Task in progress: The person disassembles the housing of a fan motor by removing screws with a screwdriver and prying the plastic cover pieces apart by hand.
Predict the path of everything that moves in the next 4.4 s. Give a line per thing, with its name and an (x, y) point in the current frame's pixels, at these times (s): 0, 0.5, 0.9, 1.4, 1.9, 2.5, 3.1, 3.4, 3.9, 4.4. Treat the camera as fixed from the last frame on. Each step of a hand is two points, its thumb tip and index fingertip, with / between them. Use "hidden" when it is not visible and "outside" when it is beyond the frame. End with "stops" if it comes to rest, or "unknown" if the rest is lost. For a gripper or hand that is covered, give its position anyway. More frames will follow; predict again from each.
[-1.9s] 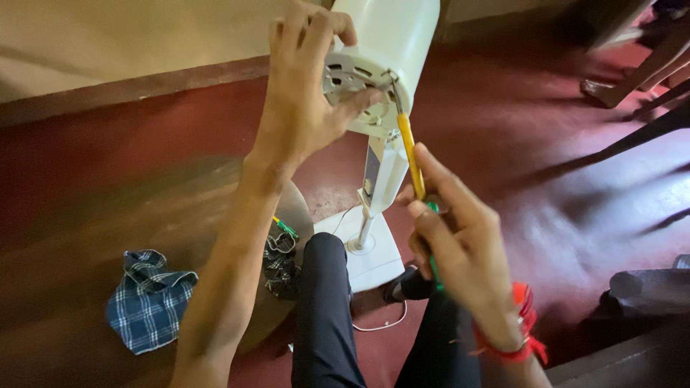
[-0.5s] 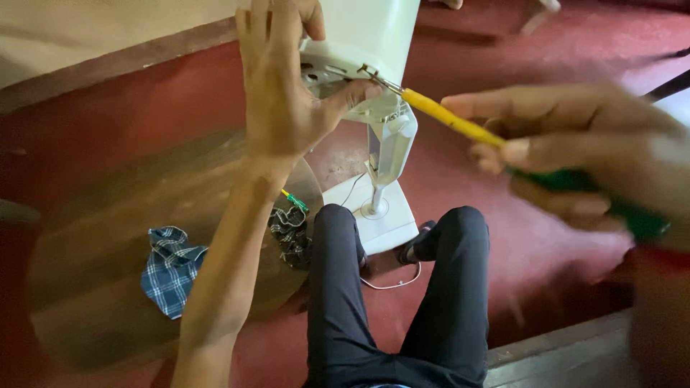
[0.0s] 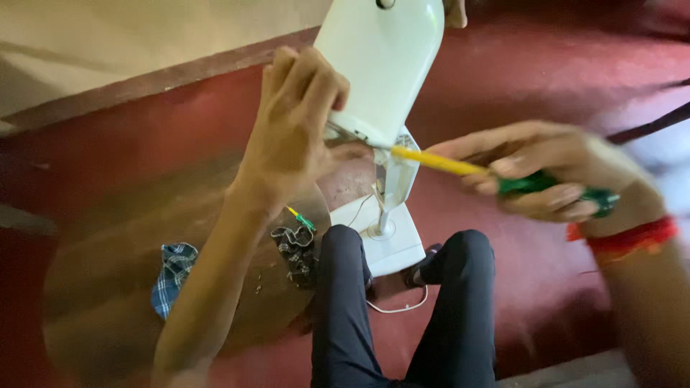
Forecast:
large screwdriver with green handle and yellow shaft: (485, 174) (488, 169) (451, 119) (423, 114) (413, 116) (445, 221) (389, 306) (392, 285) (420, 291) (422, 279)
white pedestal fan with motor housing: (372, 70) (412, 68) (414, 76) (406, 86) (396, 85) (377, 104) (377, 104) (377, 104) (383, 107) (365, 115)
left hand: (377, 158)/(341, 103) (377, 145)/(371, 104) (374, 138)/(374, 108) (366, 128)/(369, 104) (361, 126)/(369, 103) (351, 165)/(286, 112) (371, 260)/(379, 248) (367, 225)/(376, 216) (363, 136)/(329, 99) (368, 140)/(327, 112)
right hand: (498, 177)/(438, 155) (448, 159)/(446, 156) (394, 136)/(417, 114) (393, 130)/(402, 119) (392, 135)/(399, 121) (439, 212)/(453, 192) (397, 306)/(383, 285) (411, 364)/(411, 304) outside/(406, 374) outside/(419, 365)

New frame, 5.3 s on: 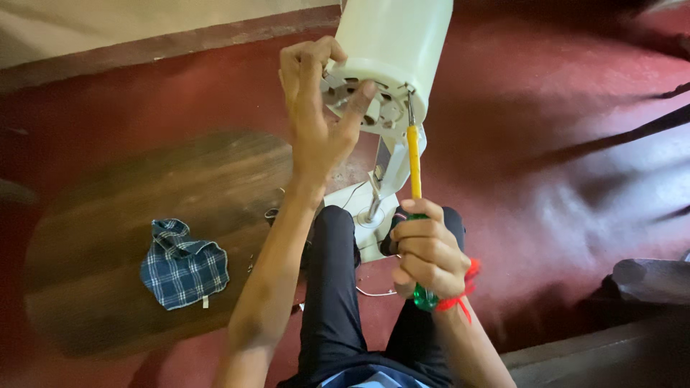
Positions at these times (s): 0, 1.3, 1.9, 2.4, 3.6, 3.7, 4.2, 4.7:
large screwdriver with green handle and yellow shaft: (417, 202) (413, 183) (460, 173) (427, 185) (516, 110) (516, 110) (503, 116) (518, 176)
white pedestal fan with motor housing: (388, 56) (388, 52) (381, 48) (376, 48) (389, 61) (390, 64) (403, 55) (392, 58)
left hand: (380, 85)/(344, 62) (374, 94)/(344, 41) (366, 98)/(337, 45) (367, 97)/(335, 46) (389, 130)/(353, 72) (389, 135)/(363, 79) (367, 91)/(367, 85) (356, 107)/(331, 69)
right hand: (390, 278)/(402, 260) (394, 245)/(400, 233) (507, 231)/(481, 229) (434, 251)/(426, 232) (634, 78)/(604, 129) (625, 75)/(601, 123) (602, 80)/(578, 127) (628, 190)/(583, 219)

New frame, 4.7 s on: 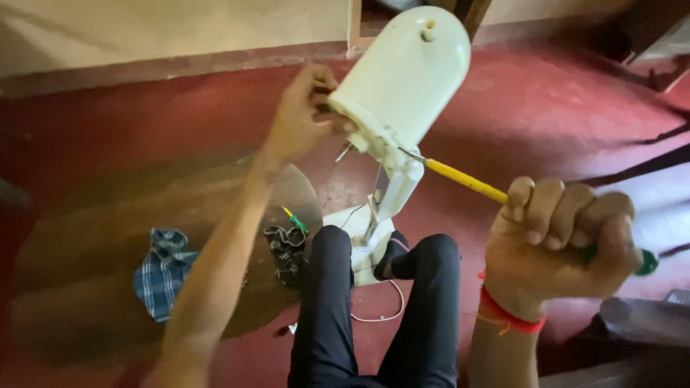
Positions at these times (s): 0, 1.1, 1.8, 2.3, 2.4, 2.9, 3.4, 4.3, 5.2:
large screwdriver with green handle and yellow shaft: (513, 203) (348, 143) (345, 126) (323, 160) (319, 159) (309, 131) (321, 80) (320, 140) (350, 128)
white pedestal fan with motor housing: (401, 86) (385, 67) (385, 68) (390, 72) (390, 73) (387, 67) (389, 66) (384, 64) (380, 65)
left hand: (361, 127)/(339, 90) (378, 110)/(341, 89) (378, 105)/(341, 82) (381, 109)/(344, 90) (382, 108)/(345, 91) (387, 106)/(347, 86) (393, 111)/(352, 88) (386, 108)/(348, 85) (387, 113)/(345, 96)
right hand: (614, 221)/(573, 246) (345, 198)/(387, 198) (337, 190)/(390, 189) (302, 216)/(339, 220) (291, 219)/(335, 221) (295, 185)/(351, 194) (328, 132)/(372, 147) (300, 188)/(330, 193) (356, 187)/(375, 196)

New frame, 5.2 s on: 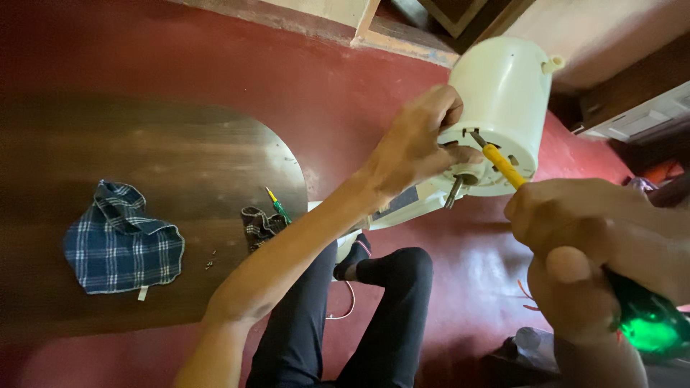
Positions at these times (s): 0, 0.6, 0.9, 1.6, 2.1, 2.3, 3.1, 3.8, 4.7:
large screwdriver with green handle and yellow shaft: (534, 196) (584, 77) (587, 134) (555, 201) (564, 179) (563, 170) (538, 194) (546, 61) (493, 129)
white pedestal fan with motor housing: (496, 114) (489, 117) (494, 122) (491, 115) (490, 118) (488, 115) (486, 110) (482, 119) (491, 117)
left hand: (477, 159)/(445, 128) (473, 165)/(441, 127) (471, 166)/(438, 124) (476, 165)/(441, 128) (480, 166)/(443, 128) (475, 156)/(446, 122) (471, 159)/(437, 126) (472, 164)/(433, 132) (440, 136)/(431, 107)
right hand: (539, 266)/(543, 276) outside/(641, 56) (660, 62)/(628, 116) (622, 282)/(598, 279) (638, 234)/(631, 249) (635, 223)/(619, 235) (632, 196)/(597, 222) outside/(606, 30) (465, 144)/(481, 118)

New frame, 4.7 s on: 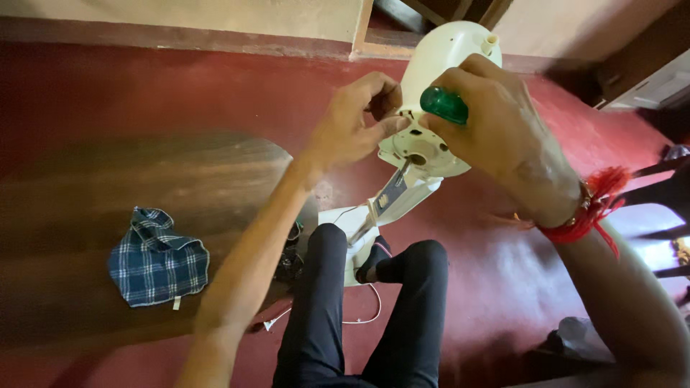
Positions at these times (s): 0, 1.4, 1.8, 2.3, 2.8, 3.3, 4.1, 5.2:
large screwdriver with green handle and yellow shaft: (444, 105) (487, 206) (481, 206) (478, 199) (471, 203) (484, 142) (485, 173) (515, 174)
white pedestal fan with motor housing: (444, 95) (445, 117) (438, 114) (451, 105) (436, 112) (444, 102) (444, 106) (451, 101)
left hand: (407, 121)/(394, 97) (394, 136)/(393, 126) (387, 134)/(389, 121) (396, 157)/(391, 125) (397, 157)/(376, 140) (401, 130)/(387, 120) (386, 126)/(375, 122) (405, 123)/(393, 116)
right hand: (423, 122)/(432, 97) (452, 184)/(467, 181) (447, 183)/(463, 182) (445, 174)/(462, 178) (449, 182)/(463, 180) (451, 131)/(476, 127) (449, 156)/(465, 166) (493, 161)/(498, 166)

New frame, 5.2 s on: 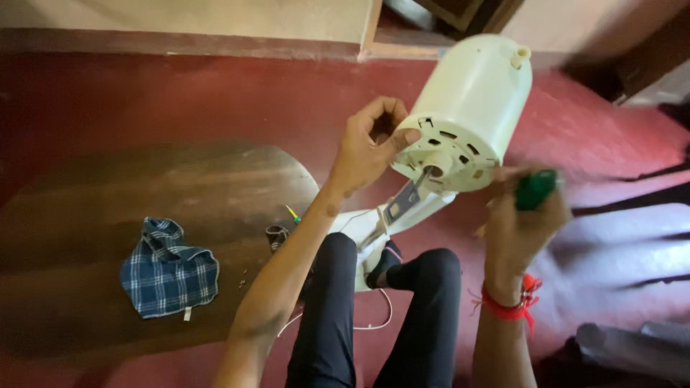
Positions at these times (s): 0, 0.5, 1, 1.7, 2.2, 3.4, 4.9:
large screwdriver with green handle and yellow shaft: (533, 190) (501, 223) (509, 195) (503, 194) (497, 196) (539, 200) (278, 248)
white pedestal fan with motor housing: (466, 113) (461, 123) (464, 119) (463, 117) (461, 109) (452, 107) (455, 104)
left hand: (417, 136)/(405, 127) (435, 152)/(408, 134) (442, 150)/(413, 133) (443, 150)/(417, 133) (452, 147)/(418, 130) (457, 144)/(413, 133) (432, 138)/(411, 115)
right hand: (509, 175)/(515, 180) (579, 306)/(550, 285) (590, 249)/(559, 238) (570, 222)/(561, 222) (559, 240)/(546, 237) (589, 200)/(577, 224) (310, 211)/(315, 207)

